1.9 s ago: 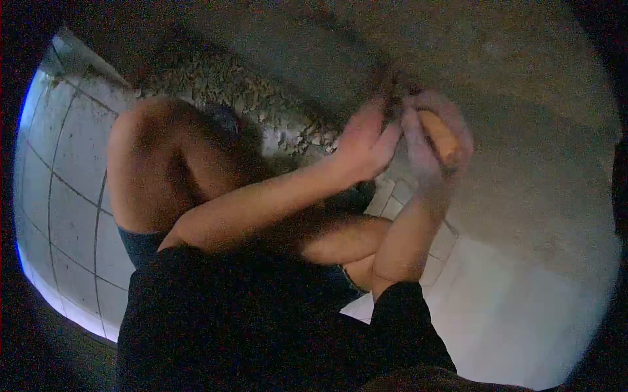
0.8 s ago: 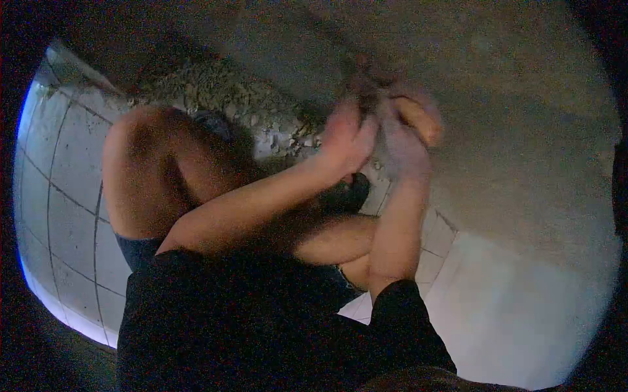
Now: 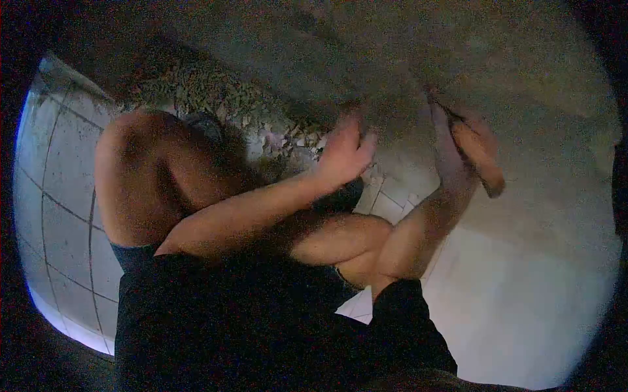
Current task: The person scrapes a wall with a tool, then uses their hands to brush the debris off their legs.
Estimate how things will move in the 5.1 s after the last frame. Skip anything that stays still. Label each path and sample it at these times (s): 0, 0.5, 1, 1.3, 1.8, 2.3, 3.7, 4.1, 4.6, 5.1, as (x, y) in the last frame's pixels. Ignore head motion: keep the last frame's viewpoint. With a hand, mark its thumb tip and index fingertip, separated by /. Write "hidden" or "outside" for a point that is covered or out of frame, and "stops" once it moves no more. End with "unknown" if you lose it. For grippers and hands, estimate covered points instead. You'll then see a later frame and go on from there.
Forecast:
wooden-handled paint scraper: (459, 131) (444, 112) (440, 109) (419, 97) (407, 100) (422, 101) (422, 111) (429, 109) (433, 110) (382, 152)
left hand: (373, 133)/(356, 112) (365, 138)/(355, 113) (357, 130)/(341, 108) (357, 132)/(340, 109) (357, 131)/(343, 111) (359, 135)/(346, 118) (357, 138)/(343, 111) (354, 137)/(341, 107) (355, 132)/(343, 110) (338, 135)/(327, 115)
right hand: (459, 118)/(458, 110) (427, 103)/(427, 86) (415, 100)/(419, 83) (410, 92)/(409, 75) (412, 102)/(410, 91) (404, 92)/(404, 82) (408, 109)/(415, 93) (417, 109)/(418, 97) (428, 119)/(425, 103) (369, 151)/(371, 137)

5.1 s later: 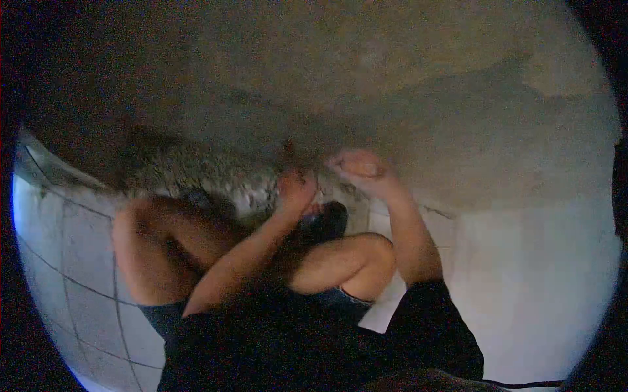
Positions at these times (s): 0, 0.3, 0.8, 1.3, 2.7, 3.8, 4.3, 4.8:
wooden-handled paint scraper: (351, 167) (342, 214) (356, 214) (499, 152) (371, 156) (376, 165) (365, 163) (377, 160)
left hand: (312, 166)/(298, 153) (310, 190)/(299, 185) (363, 186)/(348, 172) (529, 146)/(550, 122) (416, 150)/(411, 115) (398, 182)/(408, 143) stops
right hand: (340, 170)/(337, 158) (328, 216)/(330, 210) (371, 232)/(373, 215) (467, 157)/(486, 123) (336, 166)/(338, 136) (365, 162)/(356, 141) (361, 146)/(348, 127) (380, 151)/(368, 128)

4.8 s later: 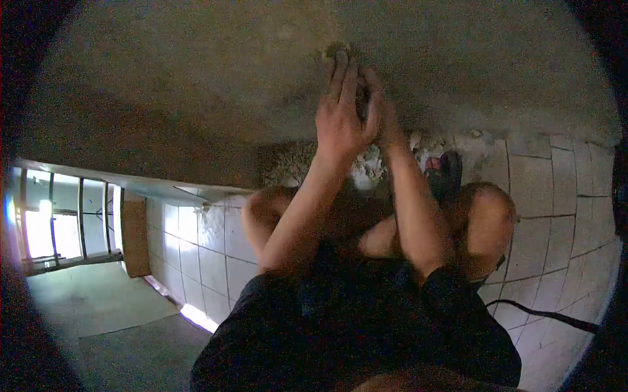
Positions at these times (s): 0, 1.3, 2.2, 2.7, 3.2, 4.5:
wooden-handled paint scraper: (357, 94) (356, 93) (362, 69) (361, 75) (375, 112) (356, 81)
left hand: (373, 102)/(350, 66) (371, 93)/(351, 57) (379, 73)/(360, 36) (377, 76)/(355, 39) (369, 123)/(352, 103) (359, 80)/(347, 48)
right hand: (367, 83)/(358, 68) (359, 81)/(353, 65) (368, 66)/(362, 46) (371, 71)/(366, 51) (372, 101)/(371, 89) (344, 87)/(353, 78)

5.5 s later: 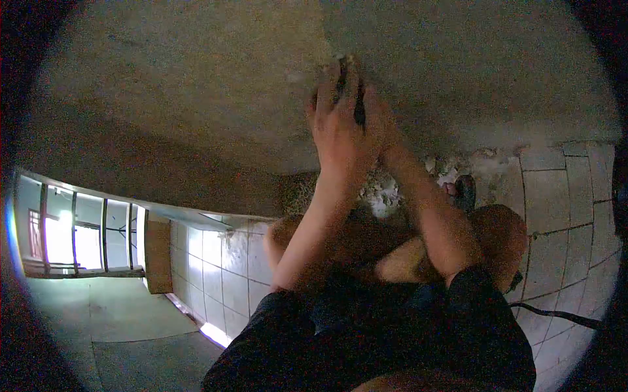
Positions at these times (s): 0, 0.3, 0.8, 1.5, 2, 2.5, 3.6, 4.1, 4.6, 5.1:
wooden-handled paint scraper: (358, 105) (354, 108) (353, 101) (350, 112) (359, 148) (376, 140) (348, 102) (356, 106) (349, 94) (348, 96)
left hand: (368, 98)/(353, 72) (369, 99)/(352, 73) (368, 93)/(345, 62) (357, 109)/(340, 85) (316, 150)/(306, 132) (370, 143)/(347, 111) (354, 119)/(327, 79) (370, 117)/(340, 79) (368, 100)/(328, 60) (369, 102)/(331, 63)
right hand: (350, 111)/(357, 105) (349, 122)/(355, 116) (352, 126)/(356, 122) (367, 134)/(371, 122) (360, 164)/(358, 143) (358, 140)/(358, 130) (355, 99)/(353, 83) unknown

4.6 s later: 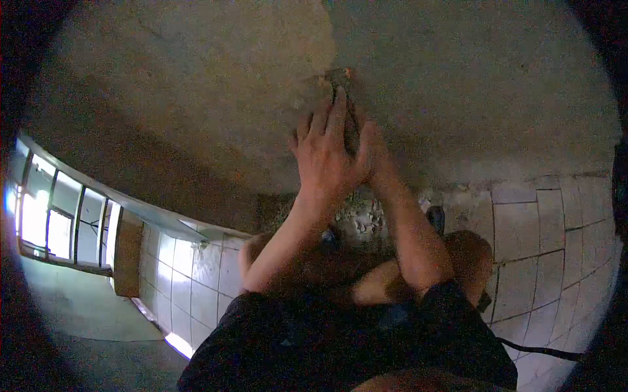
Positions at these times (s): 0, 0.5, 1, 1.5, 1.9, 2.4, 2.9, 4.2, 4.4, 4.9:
wooden-handled paint scraper: (350, 125) (348, 127) (349, 121) (345, 109) (348, 106) (350, 114) (352, 109) (338, 136) (342, 160) (326, 129)
left hand: (366, 132)/(337, 91) (367, 135)/(338, 94) (367, 128)/(339, 89) (367, 116)/(335, 75) (371, 114)/(338, 77) (369, 118)/(344, 78) (371, 116)/(342, 77) (350, 138)/(336, 122) (331, 178)/(327, 169) (297, 184)/(292, 167)

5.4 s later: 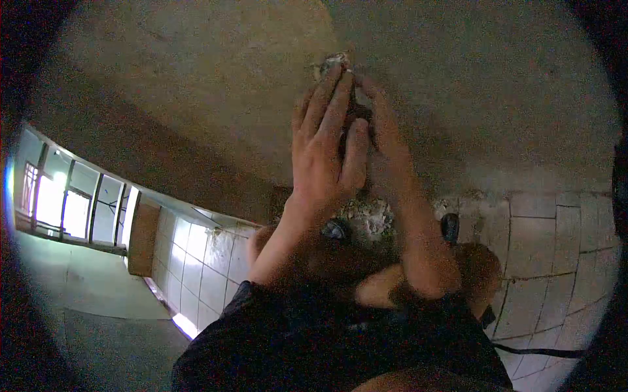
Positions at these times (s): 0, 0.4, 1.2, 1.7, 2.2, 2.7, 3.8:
wooden-handled paint scraper: (355, 114) (356, 105) (348, 110) (344, 99) (341, 102) (339, 125) (333, 116)
left hand: (355, 123)/(343, 76) (363, 110)/(348, 67) (357, 110)/(340, 68) (356, 103)/(341, 62) (350, 104)/(341, 60) (349, 122)/(335, 78) (340, 114)/(322, 67)
right hand: (354, 120)/(356, 86) (353, 115)/(352, 85) (358, 100)/(356, 68) (364, 85)/(351, 57) (364, 84)/(351, 58) (362, 110)/(345, 79) (352, 93)/(332, 65)

